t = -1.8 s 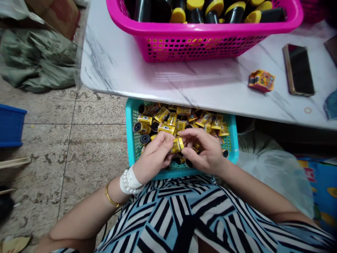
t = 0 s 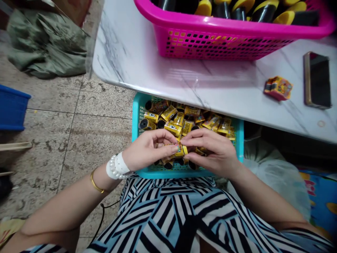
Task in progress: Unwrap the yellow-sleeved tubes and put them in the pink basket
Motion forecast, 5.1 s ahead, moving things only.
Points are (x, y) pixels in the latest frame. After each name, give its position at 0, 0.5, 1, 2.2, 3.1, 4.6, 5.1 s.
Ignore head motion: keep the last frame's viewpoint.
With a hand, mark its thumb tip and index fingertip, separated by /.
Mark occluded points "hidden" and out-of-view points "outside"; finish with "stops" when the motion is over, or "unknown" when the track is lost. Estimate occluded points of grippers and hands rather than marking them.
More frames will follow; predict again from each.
yellow-sleeved tube with yellow cap: (178, 150) (176, 144) (182, 146) (191, 131) (191, 126) (186, 141) (188, 143)
left hand: (183, 149)/(179, 145) (183, 147)/(181, 143) (186, 150)/(189, 139) (192, 136)/(185, 128) (197, 104)/(196, 119) (198, 139)/(192, 141) (195, 135)/(189, 144)
right hand: (185, 155)/(181, 144) (186, 151)/(185, 138) (188, 145)/(186, 135) (197, 142)/(200, 138) (214, 124)/(208, 117) (195, 152)/(197, 136) (196, 156)/(195, 149)

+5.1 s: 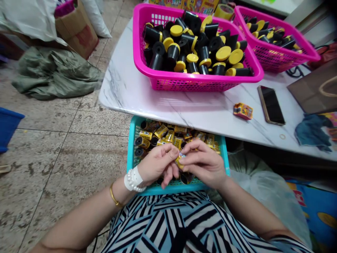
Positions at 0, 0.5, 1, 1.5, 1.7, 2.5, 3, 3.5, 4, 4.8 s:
yellow-sleeved tube with yellow cap: (179, 160) (164, 144) (150, 129) stops
yellow printed sleeve: hidden hidden hidden (177, 133) (175, 144) (178, 143) (179, 144) (171, 144) (167, 158) (166, 143)
left hand: (182, 152)/(178, 160) (169, 143)/(160, 125) (179, 152)/(178, 138) (183, 137)/(179, 142) (177, 141)/(178, 143) (180, 132)/(176, 124) (167, 147)/(169, 149) (170, 149)/(171, 151) (164, 147)/(166, 153) (167, 139)/(163, 142)
right hand: (184, 170)/(182, 163) (238, 118)/(239, 108) (242, 115)/(241, 106) (181, 147)/(179, 145) (181, 150)/(181, 138) (181, 141)/(185, 150) (186, 143)/(191, 157) (175, 152)/(178, 162) (214, 75)/(215, 82) (192, 140)/(187, 125)

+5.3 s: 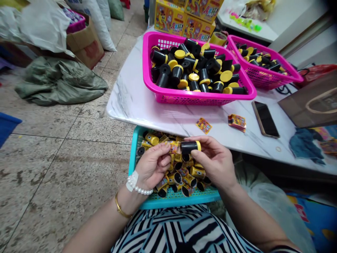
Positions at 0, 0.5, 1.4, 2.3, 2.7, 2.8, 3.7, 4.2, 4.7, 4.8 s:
black tube with yellow cap: (191, 147) (186, 150) (177, 156) (184, 160) (180, 157) (180, 158) (182, 167) (181, 168) hidden hidden
yellow printed sleeve: (173, 147) (172, 150) (175, 156) (183, 160) (179, 157) (179, 158) (182, 167) (181, 168) hidden hidden
left hand: (174, 147)/(171, 150) (172, 146)/(169, 150) (187, 162)/(185, 154) (189, 170)/(189, 152) (182, 166)/(186, 152) (181, 166)/(187, 153) (185, 159)/(178, 164) (183, 155)/(179, 165) (191, 146)/(187, 147) (193, 144)/(188, 145)
right hand: (190, 152)/(191, 141) (186, 155)/(186, 146) (183, 167)/(182, 154) (189, 165)/(189, 155) (184, 161)/(182, 152) (184, 161)/(182, 153) (187, 173)/(186, 165) (191, 170)/(186, 164) (203, 123)/(205, 122) (203, 124)/(205, 122)

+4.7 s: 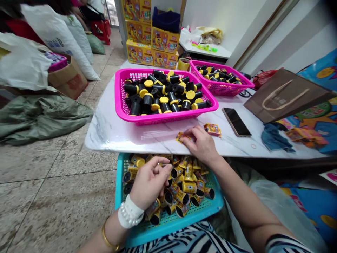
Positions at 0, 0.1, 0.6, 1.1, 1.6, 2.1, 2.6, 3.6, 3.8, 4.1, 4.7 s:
black tube with yellow cap: (135, 105) (135, 105) (135, 105) (135, 105) (135, 105) (135, 105) (135, 105) (136, 106) (136, 106) (167, 138) (175, 157)
yellow printed sleeve: (182, 138) (182, 137) (182, 139) (181, 143) (171, 172) (166, 173) (165, 172) (143, 170) (135, 173) (140, 168) (158, 160)
left hand: (172, 165)/(170, 165) (172, 162)/(171, 163) (174, 161)/(170, 160) (175, 158)/(172, 159) (169, 171)/(167, 176) (158, 178)/(163, 178) (163, 178)/(163, 173) (140, 171)/(142, 175) (132, 170)/(135, 172) (141, 167)/(142, 167) (157, 160)/(157, 159)
right hand: (183, 137)/(185, 136) (182, 138)/(184, 136) (182, 153)/(182, 151) (184, 143)/(185, 146) (172, 167)/(173, 170) (172, 165)/(174, 178) (168, 171)/(172, 183) (142, 107)/(128, 108) (140, 112)/(129, 106) (168, 143)/(163, 126) (177, 160)/(175, 147)

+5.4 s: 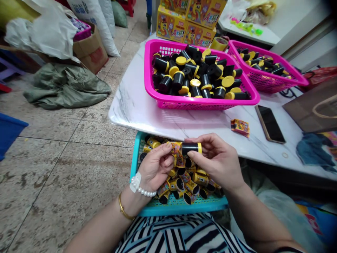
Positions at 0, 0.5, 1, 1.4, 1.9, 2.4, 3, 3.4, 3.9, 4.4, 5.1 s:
black tube with yellow cap: (191, 148) (193, 147) (181, 163) (184, 164) (183, 162) (186, 155) (180, 161) (184, 173) (184, 178) (185, 178) (181, 183)
yellow printed sleeve: (175, 148) (180, 146) (176, 163) (181, 163) (181, 161) (185, 155) (178, 160) (182, 172) (183, 177) (183, 177) (180, 182)
left hand: (175, 146)/(174, 148) (174, 146)/(176, 145) (189, 170)/(187, 156) (186, 165)/(187, 157) (184, 164)/(183, 159) (185, 164)/(184, 147) (181, 165)/(180, 153) (189, 178)/(189, 166) (189, 174)/(184, 173) (192, 185)/(192, 175) (184, 189)/(188, 178)
right hand: (189, 153)/(193, 143) (189, 155)/(198, 144) (190, 169)/(187, 152) (189, 174)/(189, 157) (188, 171)/(191, 156) (189, 166)/(192, 152) (184, 172)/(186, 160) (188, 185)/(190, 168) (190, 192)/(192, 177) (193, 174)/(189, 179) (186, 185)/(184, 176)

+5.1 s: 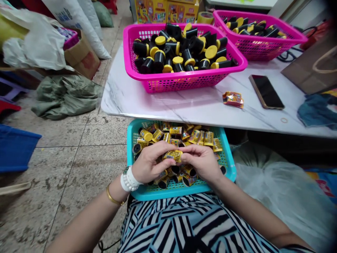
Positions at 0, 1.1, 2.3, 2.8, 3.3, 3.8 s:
black tube with yellow cap: (173, 156) (180, 151) hidden hidden hidden hidden
yellow printed sleeve: (173, 156) (179, 150) hidden hidden hidden hidden
stack of flat printed sleeves: (233, 99) (233, 99) (228, 94) (232, 92) (230, 93) (237, 93)
left hand: (176, 161)/(180, 151) (178, 141)/(178, 154) (185, 151)/(180, 151) (176, 153)/(174, 152) (173, 150)/(172, 151) (172, 151)/(172, 153)
right hand: (178, 157)/(177, 151) (185, 153)/(185, 149) (230, 98)/(228, 95) (233, 99)/(229, 100) (235, 93)/(231, 95) (202, 108)/(196, 104)

